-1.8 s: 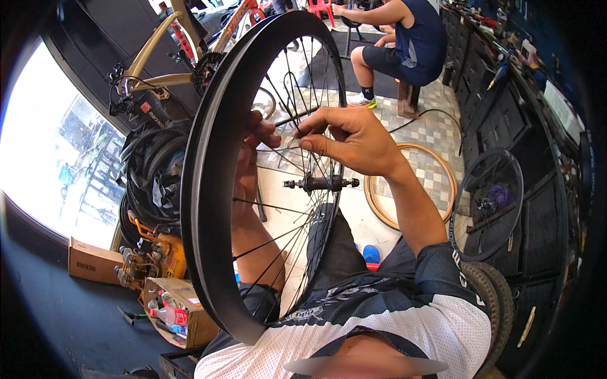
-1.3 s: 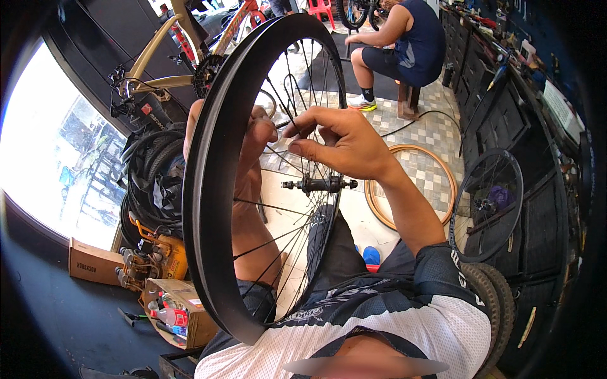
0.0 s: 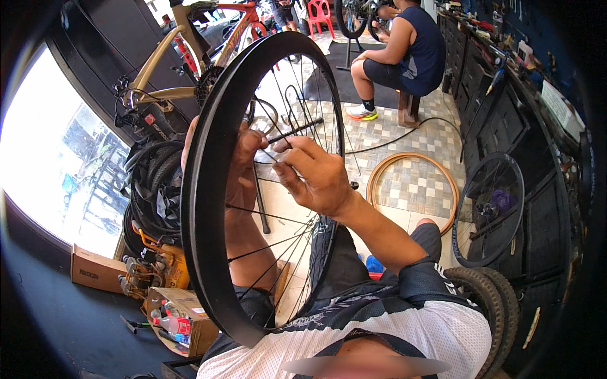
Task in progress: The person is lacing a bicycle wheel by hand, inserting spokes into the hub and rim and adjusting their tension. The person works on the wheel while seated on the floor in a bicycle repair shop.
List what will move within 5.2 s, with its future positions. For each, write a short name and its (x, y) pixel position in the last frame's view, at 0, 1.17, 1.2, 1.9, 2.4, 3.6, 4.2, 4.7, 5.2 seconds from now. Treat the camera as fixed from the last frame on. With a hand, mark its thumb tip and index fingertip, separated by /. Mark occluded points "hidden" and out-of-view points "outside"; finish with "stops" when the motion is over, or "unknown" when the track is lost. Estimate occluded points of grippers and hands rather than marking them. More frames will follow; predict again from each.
black deep-rim spoked bicycle wheel: (302, 188) (302, 199) (300, 199) (295, 191) (311, 190) (309, 194) (309, 190) (325, 190) (311, 193)
left hand: (246, 138)/(231, 114) (272, 97)/(272, 87) (272, 98)/(273, 88) (273, 103)/(275, 100) (301, 163)/(312, 169) (234, 182)/(232, 177) (289, 149)/(294, 143) (243, 157)/(253, 123) (251, 165)/(258, 123)
right hand: (275, 168)/(283, 161) (274, 171)/(280, 131) (274, 168)/(278, 132) (296, 86)/(298, 81) (419, 147)/(418, 145) (324, 166)/(316, 158) (315, 133)/(311, 122) (386, 135)/(386, 110) (318, 189)/(315, 170)

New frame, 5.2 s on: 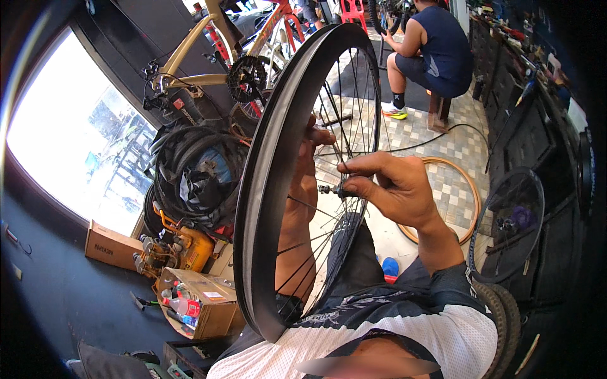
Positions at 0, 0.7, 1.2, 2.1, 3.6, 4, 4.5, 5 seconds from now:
left hand: (284, 158)/(294, 115) (292, 142)/(308, 122) (277, 135)/(295, 120) (291, 143)/(311, 126) (286, 98)/(302, 81) (290, 90)/(308, 75) (297, 85)/(311, 77) (295, 93)/(312, 78)
right hand: (348, 187)/(347, 167) (339, 180)/(336, 166) (327, 177)/(332, 160) (329, 170)/(332, 149) (326, 140)/(323, 126) (323, 138)/(322, 126) (328, 137)/(325, 127) (330, 140)/(331, 126)

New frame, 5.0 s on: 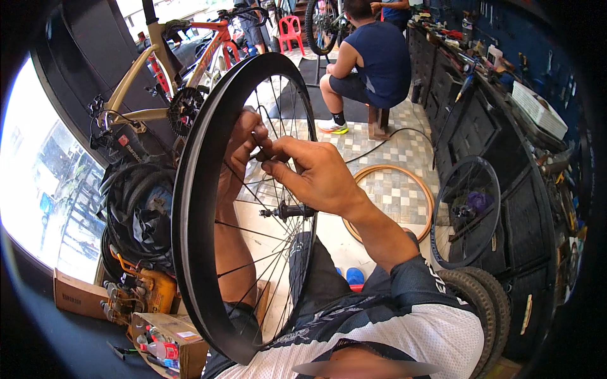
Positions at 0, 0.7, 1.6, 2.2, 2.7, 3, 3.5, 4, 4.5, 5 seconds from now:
black deep-rim spoked bicycle wheel: (285, 211) (281, 210) (283, 201) (273, 203) (276, 204) (277, 207) (278, 209) (276, 208) (279, 211) (276, 215)
left hand: (219, 128)/(235, 109) (222, 126)/(231, 110) (224, 125)/(232, 107) (215, 125)/(223, 106) (206, 130)/(223, 113) (215, 136)/(229, 116) (208, 197)/(220, 222) (246, 197)/(253, 220) (192, 171)/(194, 165) (218, 143)/(231, 112)
right hand: (260, 169)/(258, 155) (260, 175)/(257, 160) (334, 155)/(330, 150) (278, 191)/(282, 183) (284, 178)/(291, 162) (284, 179)/(285, 168) (292, 190)/(294, 174) (307, 226)/(310, 207) (311, 217)/(309, 206) (311, 221)/(307, 214)

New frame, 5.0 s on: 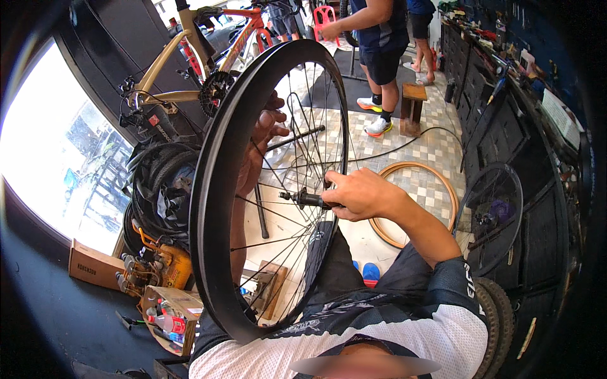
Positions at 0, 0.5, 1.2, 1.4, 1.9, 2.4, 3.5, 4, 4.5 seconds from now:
black deep-rim spoked bicycle wheel: (303, 198) (302, 199) (301, 191) stops
left hand: (255, 122)/(270, 96) (246, 122)/(264, 102) (230, 120)/(251, 102) (230, 117)/(249, 100) (225, 118)/(247, 94) (232, 110)/(249, 95) (235, 104)/(252, 94) stops
right hand: (337, 210)/(334, 202) (342, 205)/(343, 198) (413, 175)/(408, 172) (414, 177)/(413, 170) (322, 204)/(321, 191) (310, 199)/(311, 188) (280, 183)/(283, 176) (280, 180)/(279, 174) (285, 170)/(284, 164)

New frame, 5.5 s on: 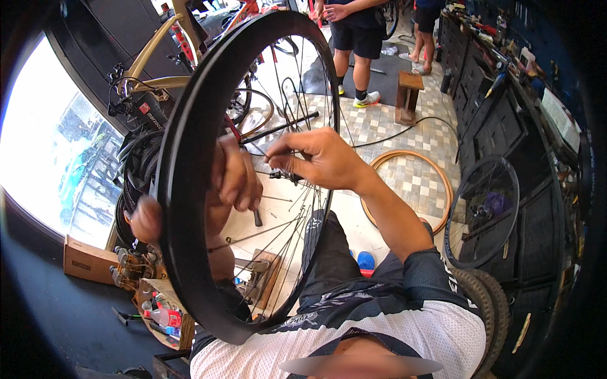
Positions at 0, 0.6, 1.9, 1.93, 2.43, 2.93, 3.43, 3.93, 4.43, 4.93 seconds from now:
black deep-rim spoked bicycle wheel: (294, 175) (295, 185) (307, 182) (307, 181) (290, 178) (287, 183) (289, 182) (290, 186) (302, 178) (296, 178)
left hand: (124, 206)/(217, 165) (212, 135)/(227, 109) (246, 111)/(241, 95) (245, 111)/(239, 95) (175, 157)/(183, 162) (223, 170)/(233, 161) (220, 163)/(212, 158) (219, 120)/(240, 97) (212, 131)/(223, 113) (210, 133)/(225, 114)
right hand: (275, 165)/(270, 158) (274, 172)/(266, 157) (295, 166)/(301, 150) (301, 160)/(310, 143) (305, 185)/(313, 166) (301, 197)/(301, 182) (309, 195)/(309, 189) (307, 198)/(308, 192) (355, 185)/(351, 180) (417, 163)/(418, 157)

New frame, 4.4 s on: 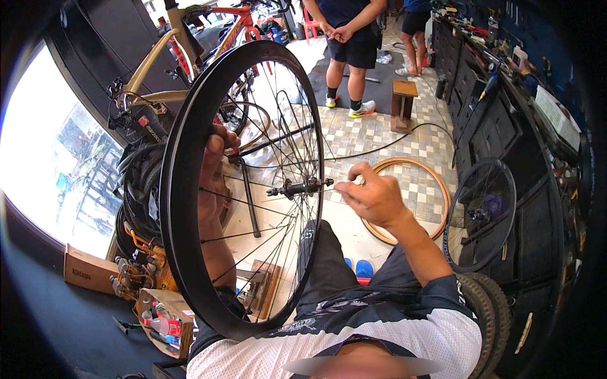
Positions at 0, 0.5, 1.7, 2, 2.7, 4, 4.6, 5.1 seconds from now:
black deep-rim spoked bicycle wheel: (291, 189) (284, 190) (275, 187) (278, 187) (284, 185) (291, 185) (279, 184) (277, 183)
left hand: (204, 146)/(214, 129) (201, 149)/(216, 130) (194, 147)/(210, 124) (196, 146)/(213, 125) (196, 141)/(213, 125) (213, 141)/(217, 126) (197, 144)/(204, 133) (189, 144)/(207, 135)
right hand: (345, 194)/(340, 189) (407, 171)/(407, 165) (295, 211)/(290, 199) (295, 208)/(290, 197) (275, 200)/(273, 186) (265, 191)/(266, 181) (258, 185)/(255, 176) (256, 183)/(257, 175)

